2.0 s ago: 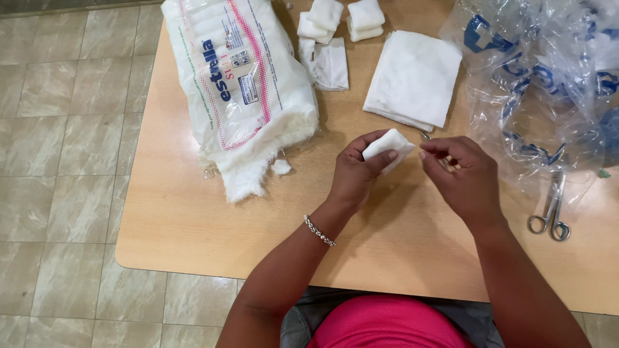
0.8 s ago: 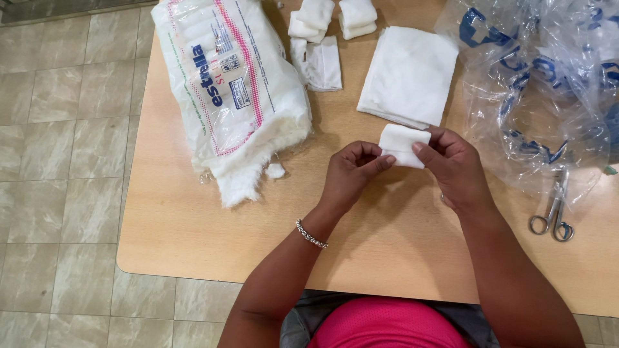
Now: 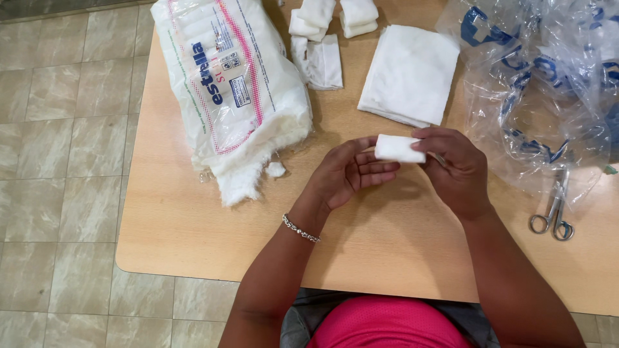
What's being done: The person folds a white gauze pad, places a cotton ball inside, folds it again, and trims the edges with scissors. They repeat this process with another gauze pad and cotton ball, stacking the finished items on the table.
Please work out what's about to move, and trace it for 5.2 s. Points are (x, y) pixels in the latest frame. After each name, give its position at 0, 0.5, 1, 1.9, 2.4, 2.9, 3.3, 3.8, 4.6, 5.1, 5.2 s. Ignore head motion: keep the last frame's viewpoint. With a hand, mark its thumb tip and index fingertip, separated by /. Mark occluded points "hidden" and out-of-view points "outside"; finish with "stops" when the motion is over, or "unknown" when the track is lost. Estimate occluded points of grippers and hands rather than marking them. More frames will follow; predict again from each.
folded white gauze pad: (399, 149) (391, 148) (399, 140) (384, 152) (387, 158) (385, 159) (383, 159) (380, 152) (384, 155) (388, 163) (385, 163)
left hand: (368, 141)/(383, 142) (384, 154)/(367, 146) (385, 155)/(378, 149) (385, 152)/(376, 135) (389, 161)/(384, 142) (387, 160)/(380, 144) (390, 158)/(381, 143) (385, 152)/(375, 134) (385, 155)/(379, 144) (389, 159)/(382, 143) (383, 154)/(380, 146)
right hand: (411, 155)/(414, 147) (404, 155)/(414, 135) (410, 148)/(423, 132) (399, 158)/(415, 132) (407, 156)/(408, 153) (405, 154)/(412, 151) (397, 163)/(405, 165) (394, 165)/(399, 159) (401, 168)/(408, 136) (401, 149)/(402, 151) (394, 152)/(393, 147)

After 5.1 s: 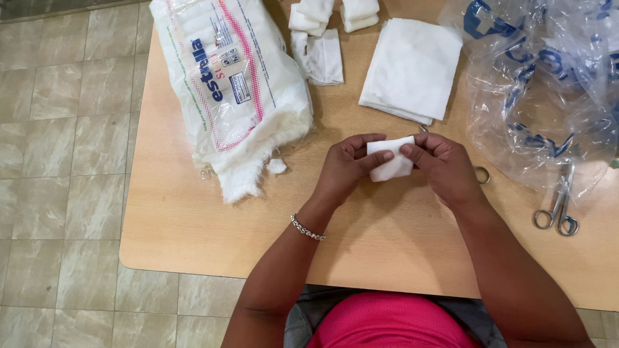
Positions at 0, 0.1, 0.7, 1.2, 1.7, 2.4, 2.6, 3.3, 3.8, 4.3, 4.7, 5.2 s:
folded white gauze pad: (390, 159) (387, 159) (382, 142) (398, 144) (396, 141) (393, 146) (392, 145) (399, 105) outside outside stops
folded white gauze pad: (315, 8) (315, 8) (315, 8) (315, 8) (315, 8) (315, 8) (315, 8) (315, 8) (315, 8) outside outside outside
left hand: (391, 154)/(384, 138) (385, 150)/(382, 141) (378, 139)/(379, 128) (372, 134)/(385, 128) (383, 145)/(370, 138) (386, 147)/(376, 146) (386, 147)/(379, 144) (363, 132)/(361, 125) (360, 132)/(364, 127) stops
right hand: (403, 144)/(404, 146) (396, 147)/(395, 142) (402, 158)/(394, 150) (408, 141)/(408, 128) (402, 144)/(405, 130) (401, 148)/(404, 134) (401, 147)/(403, 134) (410, 113)/(423, 98) (415, 2)/outside (307, 7)/outside outside outside

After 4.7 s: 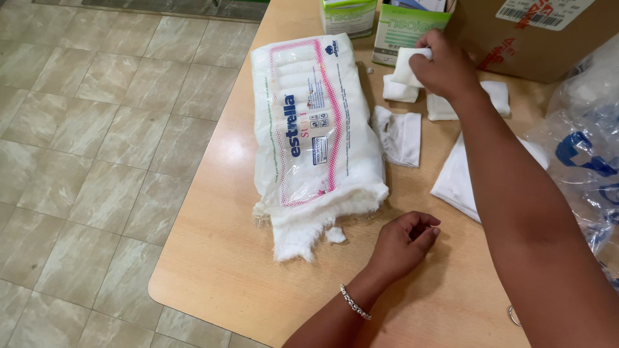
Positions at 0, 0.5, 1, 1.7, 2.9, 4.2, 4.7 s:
folded white gauze pad: (411, 66) (413, 87) (425, 84) stops
thin white gauze sheet: hidden hidden hidden (517, 173) outside (444, 293) (448, 294)
left hand: (436, 230)/(437, 226) (433, 231)/(437, 226) (436, 233)/(439, 227) (498, 208)/(504, 201) (562, 208)/(521, 171) (431, 244)/(436, 221) (431, 246)/(435, 228)
right hand: (419, 59)/(419, 51) (422, 83)/(403, 75) (470, 174)/(472, 163) (496, 199)/(488, 194) outside (480, 267)/(485, 253) (493, 260)/(494, 253)

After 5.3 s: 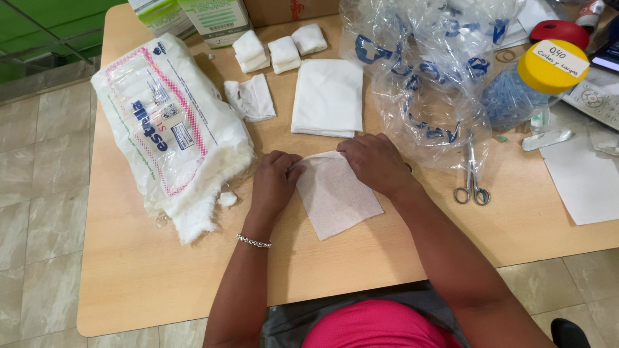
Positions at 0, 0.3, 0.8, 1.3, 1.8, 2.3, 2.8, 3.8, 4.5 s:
thin white gauze sheet: (337, 195) (336, 194) (338, 193) (335, 192) (335, 190) (324, 194) (319, 194) stops
left hand: (302, 166)/(298, 159) (301, 162)/(299, 160) (302, 162)/(302, 161) (306, 169)/(298, 154) (343, 223)/(347, 195) (303, 172)/(300, 154) (294, 161)/(296, 159) (303, 166)/(312, 156) (305, 167)/(315, 157)

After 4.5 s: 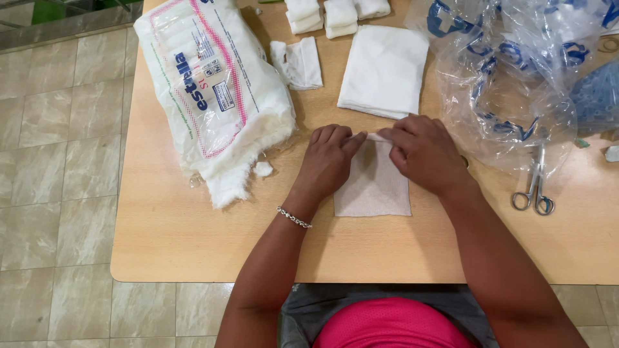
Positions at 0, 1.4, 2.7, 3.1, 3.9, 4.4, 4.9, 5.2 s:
wad of white cotton: hidden (220, 185) (249, 134) (255, 133) (267, 122) (271, 139) (356, 123) (391, 111)
left hand: (350, 146)/(363, 137) (216, 206)/(211, 187) (233, 152)/(234, 146) (256, 158)/(236, 138) (263, 154)/(246, 124) (246, 144)/(245, 139) (335, 120)/(336, 123) (367, 112)/(369, 116)
right hand: (396, 144)/(384, 136) (298, 184)/(293, 178) (237, 135)/(236, 128) (256, 143)/(254, 128) (261, 127)/(260, 112) (259, 148)/(264, 134) (350, 146)/(362, 107) (404, 127)/(414, 106)

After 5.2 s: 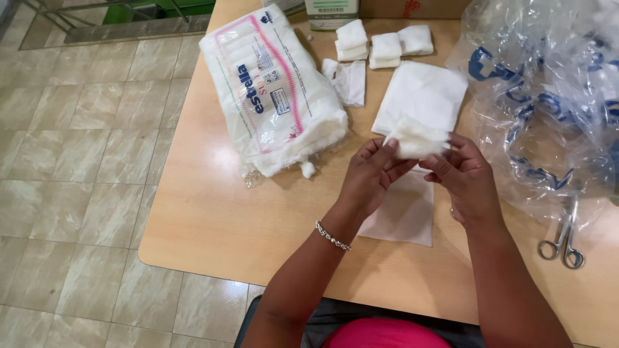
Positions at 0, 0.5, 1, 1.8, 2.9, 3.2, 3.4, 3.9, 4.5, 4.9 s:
wad of white cotton: (417, 139) (404, 152) (405, 156) (412, 161) (396, 187) (399, 183) (395, 180) (397, 182) (388, 172) (403, 162)
left hand: (394, 138)/(395, 142) (396, 161)/(389, 157) (395, 167)/(387, 155) (409, 180)/(404, 167) (408, 185)/(405, 173) (404, 180)/(399, 169) (404, 184)/(398, 169) (410, 182)/(403, 171) (393, 165)/(370, 163) (398, 169)/(396, 156)
right hand: (428, 156)/(439, 138) (414, 163)/(422, 133) (421, 169)/(426, 147) (417, 170)/(419, 161) (414, 168)/(414, 168) (424, 161)/(421, 158) (410, 173)/(412, 171) (416, 169)/(421, 169) (442, 159)/(458, 148) (429, 161)/(422, 144)

